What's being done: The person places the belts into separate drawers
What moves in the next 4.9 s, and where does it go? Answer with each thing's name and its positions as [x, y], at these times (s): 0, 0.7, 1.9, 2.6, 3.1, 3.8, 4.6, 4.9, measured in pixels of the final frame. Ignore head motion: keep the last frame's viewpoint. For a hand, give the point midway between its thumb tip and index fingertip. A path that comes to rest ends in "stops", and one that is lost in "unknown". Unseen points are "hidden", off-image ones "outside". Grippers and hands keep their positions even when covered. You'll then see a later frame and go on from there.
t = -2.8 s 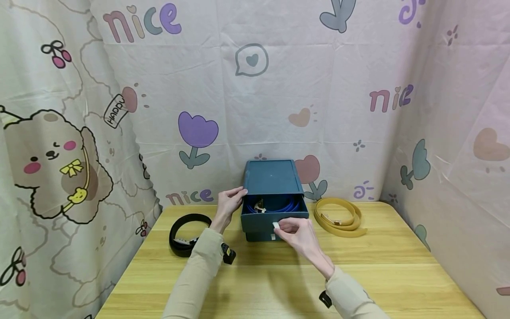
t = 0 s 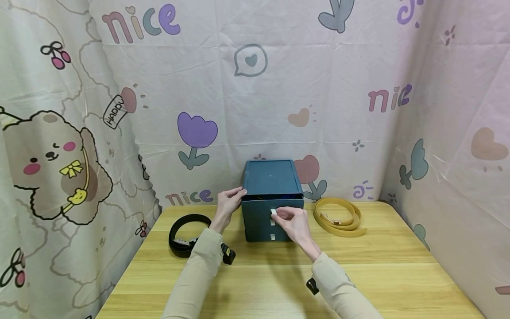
right hand: [268, 216] [268, 213] [267, 210] [267, 209] [267, 209] [267, 211] [268, 226] [266, 226]

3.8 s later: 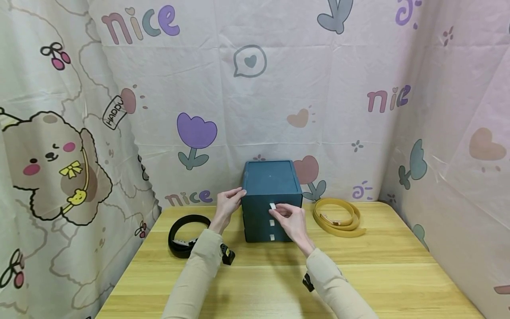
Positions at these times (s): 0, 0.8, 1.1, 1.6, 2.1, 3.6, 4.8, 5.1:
teal drawer with white pull tab: [272, 221] [272, 221] [272, 221] [272, 221] [271, 222] [271, 226] [272, 230] [273, 231]
right hand: [266, 211] [267, 226] [266, 226] [266, 226] [266, 227] [266, 235] [267, 244] [268, 247]

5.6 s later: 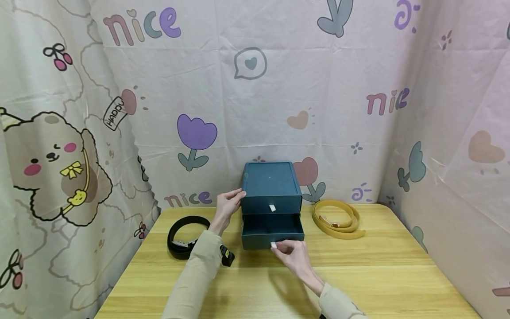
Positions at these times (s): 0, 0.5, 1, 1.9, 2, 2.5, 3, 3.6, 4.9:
teal drawer with white pull tab: [273, 234] [272, 236] [273, 238] [273, 240] [273, 240] stops
right hand: [267, 252] [268, 255] [268, 259] [268, 265] [268, 266] [268, 270] [269, 273] [270, 275] [279, 266]

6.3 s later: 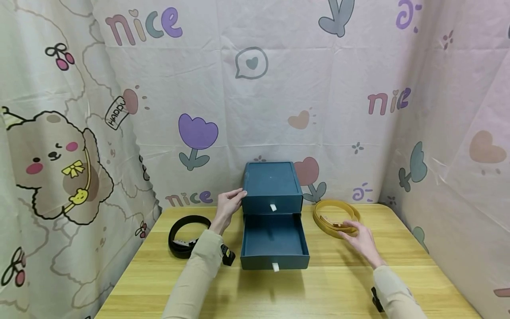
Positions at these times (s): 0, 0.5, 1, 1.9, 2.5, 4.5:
coiled yellow belt: [336, 219] [336, 219] [336, 219] [335, 221] [333, 226] [334, 231]
right hand: [338, 229] [339, 229] [338, 229] [335, 238] [333, 245] [332, 246]

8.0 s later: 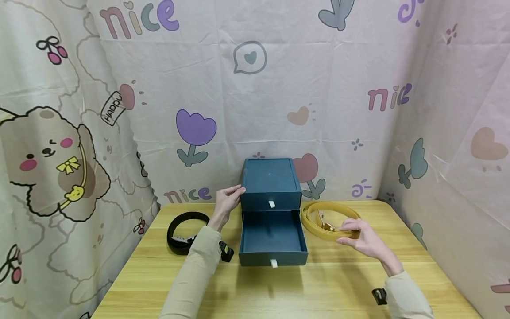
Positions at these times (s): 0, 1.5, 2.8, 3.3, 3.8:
coiled yellow belt: [330, 221] [298, 231] [273, 231] stops
right hand: [332, 240] [306, 251] [277, 248] stops

